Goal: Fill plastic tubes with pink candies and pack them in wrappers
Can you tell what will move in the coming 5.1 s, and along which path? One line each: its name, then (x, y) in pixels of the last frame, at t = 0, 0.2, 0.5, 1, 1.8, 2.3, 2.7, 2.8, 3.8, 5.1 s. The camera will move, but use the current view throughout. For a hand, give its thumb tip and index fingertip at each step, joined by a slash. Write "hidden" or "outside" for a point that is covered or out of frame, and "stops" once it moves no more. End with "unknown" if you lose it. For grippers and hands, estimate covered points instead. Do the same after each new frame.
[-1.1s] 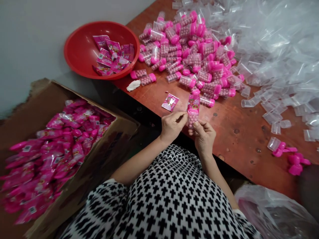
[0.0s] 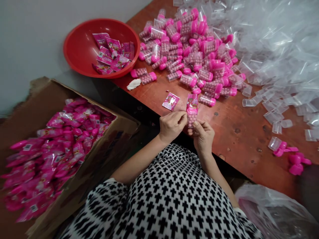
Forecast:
candy tube with pink cap: (192, 120) (191, 120) (194, 117) (187, 116) (87, 101) hidden hidden hidden hidden hidden
pink printed wrapper: (192, 104) (192, 104) (195, 103) (186, 102) (79, 100) hidden hidden hidden hidden hidden
candy tube with pink cap: (207, 101) (207, 101) (207, 101) (207, 101) (207, 101) (207, 101) (207, 101) (207, 101) hidden (211, 114)
pink printed wrapper: (170, 101) (170, 101) (170, 101) (170, 101) (170, 101) (170, 101) (173, 100) (172, 101) (180, 109) (179, 109)
left hand: (184, 115)/(187, 116) (183, 115)/(186, 118) (187, 119)/(188, 122) (192, 108)/(188, 113) (91, 106)/(116, 99) (136, 82)/(136, 82) (169, 106)/(171, 100) (170, 106)/(172, 101) (185, 110)/(180, 112) (179, 104)/(178, 107)
right hand: (194, 121)/(195, 121) (193, 121)/(194, 121) (196, 116)/(196, 118) (189, 122)/(190, 117) (180, 116)/(182, 118) (179, 117)/(180, 121) (179, 118)/(180, 122) (180, 117)/(180, 121) (201, 104)/(199, 99) (210, 118)/(216, 114)

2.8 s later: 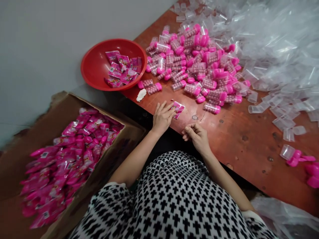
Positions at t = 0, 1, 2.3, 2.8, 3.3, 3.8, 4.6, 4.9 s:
candy tube with pink cap: (212, 108) hidden (218, 121) (199, 128) (197, 128) (198, 125) (201, 127) (195, 124)
pink printed wrapper: (177, 109) (187, 118) (186, 118) (187, 115) (190, 113) (198, 109) (202, 115) (194, 115)
left hand: (175, 113)/(177, 109) (191, 119)/(185, 120) (184, 112)/(183, 115) (185, 109)/(185, 113) (189, 108)/(188, 114) (199, 109)/(195, 114) (209, 123)/(200, 127) (201, 123)/(197, 126)
right hand: (185, 126)/(186, 129) (206, 112)/(204, 106) (216, 125)/(222, 121) (202, 131)/(197, 131) (200, 129)/(196, 131) (201, 129)/(196, 130) (204, 127)/(200, 127) (198, 128)/(199, 126)

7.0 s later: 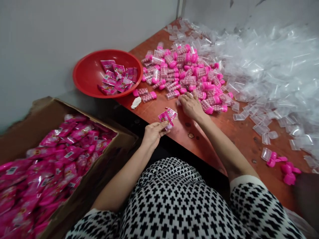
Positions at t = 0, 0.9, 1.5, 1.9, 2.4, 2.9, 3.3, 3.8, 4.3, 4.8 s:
candy tube with pink cap: (181, 101) (184, 131) (183, 130) (183, 130) (185, 129) (186, 128) (186, 129) (187, 131) (184, 129) (176, 130)
pink printed wrapper: (166, 120) (169, 118) (175, 117) (179, 115) (181, 114) (182, 114) (182, 116) (186, 119) (181, 117) (173, 122)
left hand: (169, 120)/(165, 125) (167, 114)/(168, 118) (177, 115)/(175, 120) (184, 119)/(180, 119) (189, 121)/(182, 125) (192, 122)/(187, 126) (190, 122)/(187, 127) (194, 127)/(188, 131) (188, 125)/(185, 127) (175, 127)/(175, 132)
right hand: (184, 105)/(178, 101) (183, 131)/(185, 130) (182, 131)/(184, 131) (182, 131)/(184, 131) (183, 131)/(185, 131) (184, 130)/(187, 130) (183, 132)/(186, 133) (185, 133)/(188, 133) (189, 134)/(187, 131) (181, 132)/(183, 131)

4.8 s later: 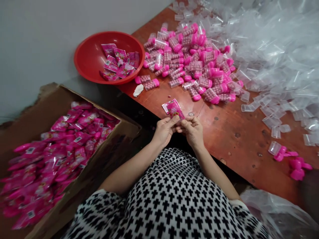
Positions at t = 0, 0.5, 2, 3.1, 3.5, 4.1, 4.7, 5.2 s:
candy tube with pink cap: (194, 94) (194, 94) hidden (175, 123) (176, 122) (181, 119) (183, 120) (179, 121)
pink printed wrapper: (166, 108) (174, 106) (175, 124) (163, 109) (166, 107) (177, 104) (180, 109) (173, 113)
left hand: (177, 115)/(176, 120) (171, 111)/(170, 103) (177, 126)/(173, 126) (163, 104)/(164, 112) (172, 109)/(169, 113) (185, 113)/(181, 117) (188, 116)/(182, 122) (185, 122)/(183, 126)
right hand: (183, 121)/(186, 120) (183, 119)/(184, 122) (187, 102)/(181, 99) (175, 124)/(180, 123) (175, 123)/(179, 123) (180, 121)/(185, 121) (184, 121)/(186, 123) (181, 121)/(184, 122)

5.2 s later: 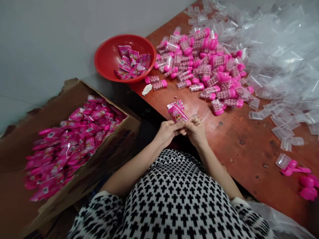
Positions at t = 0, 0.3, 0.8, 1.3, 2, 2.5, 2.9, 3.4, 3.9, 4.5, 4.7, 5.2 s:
candy tube with pink cap: (181, 121) (104, 110) hidden hidden hidden hidden hidden hidden hidden hidden hidden hidden
pink printed wrapper: (177, 114) (95, 108) hidden hidden hidden hidden hidden hidden hidden hidden hidden hidden
candy tube with pink cap: (217, 107) (217, 107) (217, 107) (217, 107) (217, 107) (217, 107) (217, 107) (217, 107) (217, 107) (210, 114) (207, 116) (200, 122)
pink printed wrapper: hidden (175, 107) (175, 107) (177, 107) (178, 107) (174, 107) (173, 105) (166, 106) (165, 111) (174, 113) (176, 115) (172, 111)
left hand: (188, 123)/(185, 127) (111, 113)/(125, 114) (148, 86)/(148, 87) (175, 110)/(176, 107) (176, 108)/(175, 104) (175, 109)/(173, 103) (176, 109)/(177, 104) (167, 105)/(168, 111) (172, 111)/(170, 116) (171, 114)/(169, 116) (173, 112)/(171, 116) (171, 109)/(170, 111)
right hand: (184, 122)/(187, 124) (170, 121)/(172, 125) (175, 125)/(178, 130) (184, 126)/(185, 130) (185, 112)/(184, 109) (185, 106)/(183, 102) (182, 104)/(184, 100) (175, 103)/(180, 98) (172, 106)/(176, 100) (209, 104)/(208, 99) (219, 108)/(210, 104) (199, 120)/(200, 123)

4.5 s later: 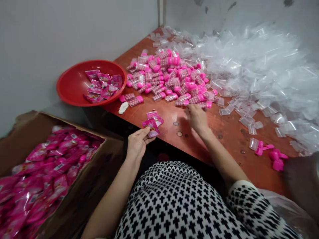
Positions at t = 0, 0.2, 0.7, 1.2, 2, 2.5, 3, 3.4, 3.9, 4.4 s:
candy tube with pink cap: (185, 119) (183, 121) (177, 129) (164, 135) (167, 130) (166, 126) (165, 127) (165, 132) (164, 135) (160, 138)
pink printed wrapper: (151, 127) (154, 128) (148, 125) (149, 125) (159, 119) (160, 115) (157, 118) (160, 122) (157, 124) (151, 127)
left hand: (151, 127)/(149, 130) (153, 125)/(151, 129) (149, 122)/(149, 125) (155, 121)/(156, 126) (168, 123)/(166, 126) (169, 122)/(168, 124) (168, 122)/(167, 129) (169, 127)/(168, 133) (165, 129)/(165, 135) (164, 134)/(164, 140)
right hand: (184, 110)/(183, 106) (194, 112)/(186, 110) (176, 128)/(179, 130) (164, 136)/(167, 136) (167, 132)/(168, 135) (167, 129)/(168, 133) unknown

